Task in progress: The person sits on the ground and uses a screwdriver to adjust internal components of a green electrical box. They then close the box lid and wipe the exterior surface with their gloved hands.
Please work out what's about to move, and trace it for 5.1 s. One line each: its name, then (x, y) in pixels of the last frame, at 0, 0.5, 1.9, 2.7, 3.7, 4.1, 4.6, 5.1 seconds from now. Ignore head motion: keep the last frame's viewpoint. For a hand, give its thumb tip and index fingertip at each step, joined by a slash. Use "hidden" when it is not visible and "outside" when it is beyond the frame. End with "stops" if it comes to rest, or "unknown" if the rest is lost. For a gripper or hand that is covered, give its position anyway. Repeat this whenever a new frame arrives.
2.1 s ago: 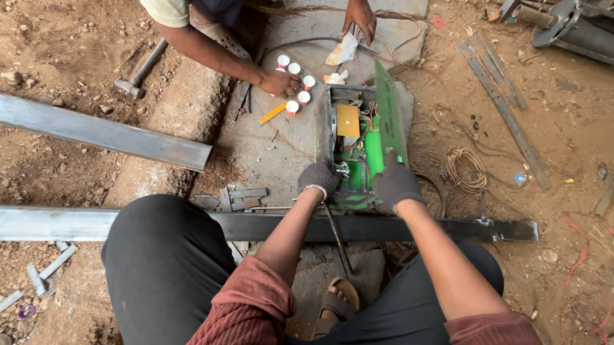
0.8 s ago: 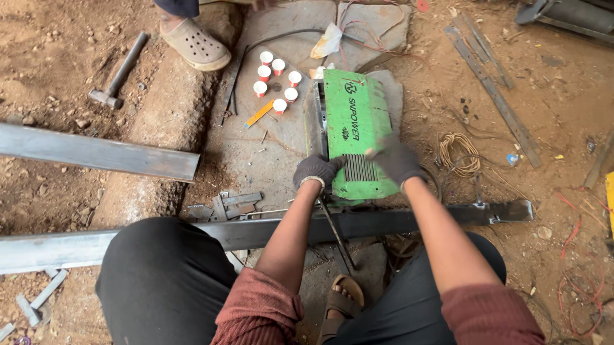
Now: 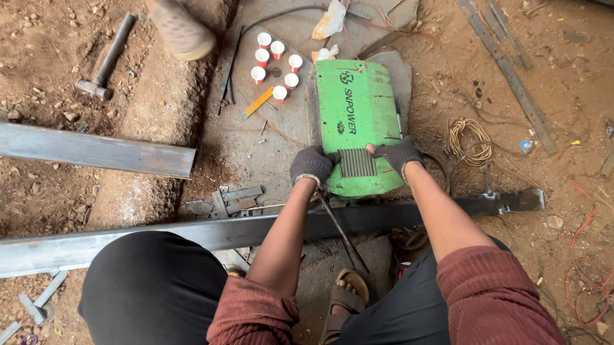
green welding machine box: (355, 129) (357, 129) (352, 123) (353, 124) (352, 118) (353, 104) (352, 110) (353, 127)
green SNPOWER cover panel: (360, 127) (362, 127) (356, 122) (357, 123) (355, 116) (357, 101) (359, 106) (359, 125)
left hand: (341, 155)/(326, 156) (343, 154)/(320, 135) (336, 138)/(324, 139) (338, 138)/(320, 135) (336, 124)/(313, 111) (337, 122)/(316, 108) (343, 123)/(325, 106) (338, 133)/(319, 108)
right hand: (369, 149)/(407, 140) (368, 151)/(404, 141) (337, 89)/(357, 69) (338, 89)/(355, 71) (319, 83)/(322, 75) (247, 138)/(245, 141) (245, 134)/(244, 131) (337, 136)/(339, 133)

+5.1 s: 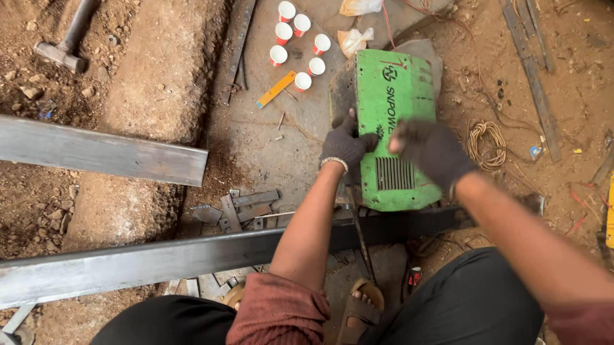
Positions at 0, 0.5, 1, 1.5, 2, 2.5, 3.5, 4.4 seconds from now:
green SNPOWER cover panel: (397, 130) (395, 127) (395, 123) (394, 121) stops
left hand: (375, 138)/(349, 106) (374, 135)/(348, 110) (375, 132)/(347, 104) (371, 132)/(341, 102) (371, 132)/(342, 102) (372, 130)/(343, 101) (372, 128)/(351, 116) (369, 126)/(347, 110)
right hand: (389, 147)/(391, 144) (376, 178)/(375, 175) (368, 182)/(368, 172) (366, 183)/(361, 165) (359, 176)/(367, 170) (367, 183)/(364, 163) (360, 175)/(366, 171) (363, 178)/(364, 164)

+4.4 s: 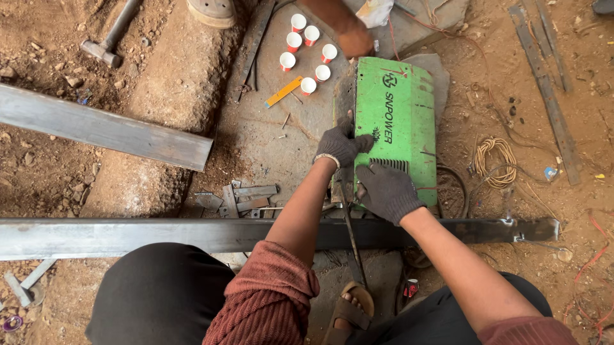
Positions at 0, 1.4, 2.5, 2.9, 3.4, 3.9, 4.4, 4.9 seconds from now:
left hand: (372, 138)/(354, 122) (369, 141)/(353, 131) (368, 140)/(352, 128) (368, 142)/(350, 121) (365, 142)/(347, 123) (369, 138)/(344, 113) (364, 139)/(348, 112) (366, 146)/(354, 118)
right hand: (360, 188)/(362, 175) (355, 188)/(361, 182) (351, 185)/(359, 181) (353, 191)/(360, 177) (358, 187)/(360, 177) (351, 178)/(360, 179) (284, 130)/(281, 123) (270, 136)/(272, 134)

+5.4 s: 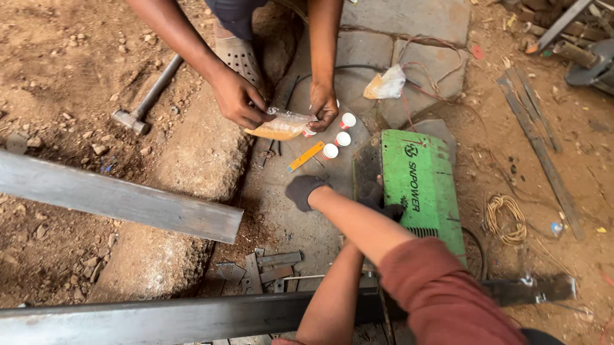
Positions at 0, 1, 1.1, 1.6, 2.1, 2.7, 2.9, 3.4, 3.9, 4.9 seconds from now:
green welding machine box: (415, 199) (420, 210) (418, 209) (418, 208) (421, 208) (424, 202) (421, 202) (419, 201) (401, 188) (421, 200)
green SNPOWER cover panel: (422, 198) (425, 210) (422, 209) (423, 207) (425, 208) (429, 202) (427, 201) (423, 201) (407, 188) (426, 199)
left hand: (401, 211)/(385, 184) (401, 208)/(377, 174) (395, 202)/(373, 172) (393, 188)/(376, 161) (399, 185)/(377, 160) (400, 179)/(383, 159) (398, 179)/(382, 160) (395, 181)/(379, 159) (401, 174)/(380, 162) (398, 177)/(379, 157)
right hand: (304, 203)/(297, 199) (395, 176)/(390, 154) (395, 174)/(390, 152) (398, 171)/(393, 150) (417, 163)/(416, 149) (401, 149)/(404, 140) (400, 153)/(395, 142) (390, 150)/(393, 146) (381, 134)/(390, 136) (390, 144)/(395, 140)

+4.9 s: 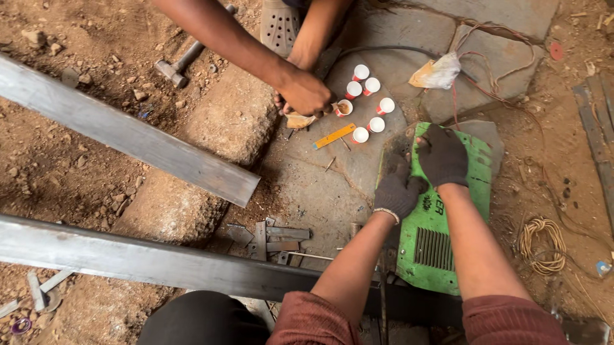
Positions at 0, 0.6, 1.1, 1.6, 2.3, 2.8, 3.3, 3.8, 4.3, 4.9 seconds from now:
left hand: (419, 177)/(404, 151) (421, 180)/(406, 153) (420, 181)/(408, 151) (423, 182)/(407, 152) (420, 184)/(408, 160) (418, 183)/(406, 161) (416, 181)/(408, 167) (416, 182)/(407, 155) (417, 183)/(409, 161) (419, 185)/(409, 165)

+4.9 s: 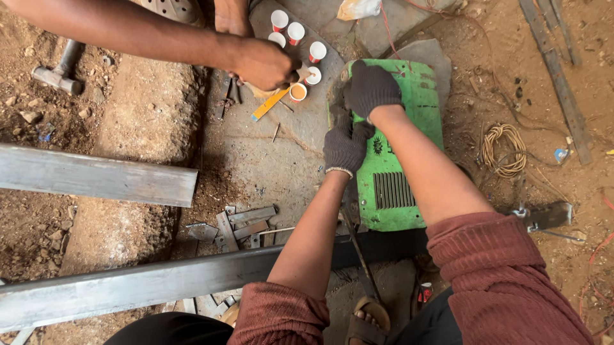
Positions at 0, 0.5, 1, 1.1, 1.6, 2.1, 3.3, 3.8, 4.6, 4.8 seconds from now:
green welding machine box: (391, 146) (392, 149) (389, 153) (390, 155) (394, 163) (388, 148) (424, 138) (458, 136) (446, 95) (440, 92)
green SNPOWER cover panel: (396, 145) (397, 148) (394, 152) (394, 155) (396, 161) (388, 147) (423, 133) (440, 125) (426, 76) (424, 73)
long thin metal rod: (359, 251) (359, 251) (359, 251) (359, 251) (359, 251) (359, 251) (359, 251) (394, 238) (355, 188) (349, 179)
left hand: (364, 124)/(351, 106) (365, 127)/(351, 112) (362, 130)/(354, 119) (364, 133)/(354, 120) (375, 146)/(356, 129) (374, 187)/(348, 165) (384, 190)/(369, 179) (384, 181)/(368, 161) (373, 205)/(367, 196) (363, 197)/(359, 189)
right hand: (351, 85)/(360, 77) (355, 86)/(364, 76) (345, 87)/(356, 93) (343, 94)/(360, 101) (461, 174)/(478, 180) (430, 145)/(424, 157) (469, 141)/(469, 147) (501, 143)/(505, 149) (479, 80)/(485, 92) (476, 74)/(479, 84)

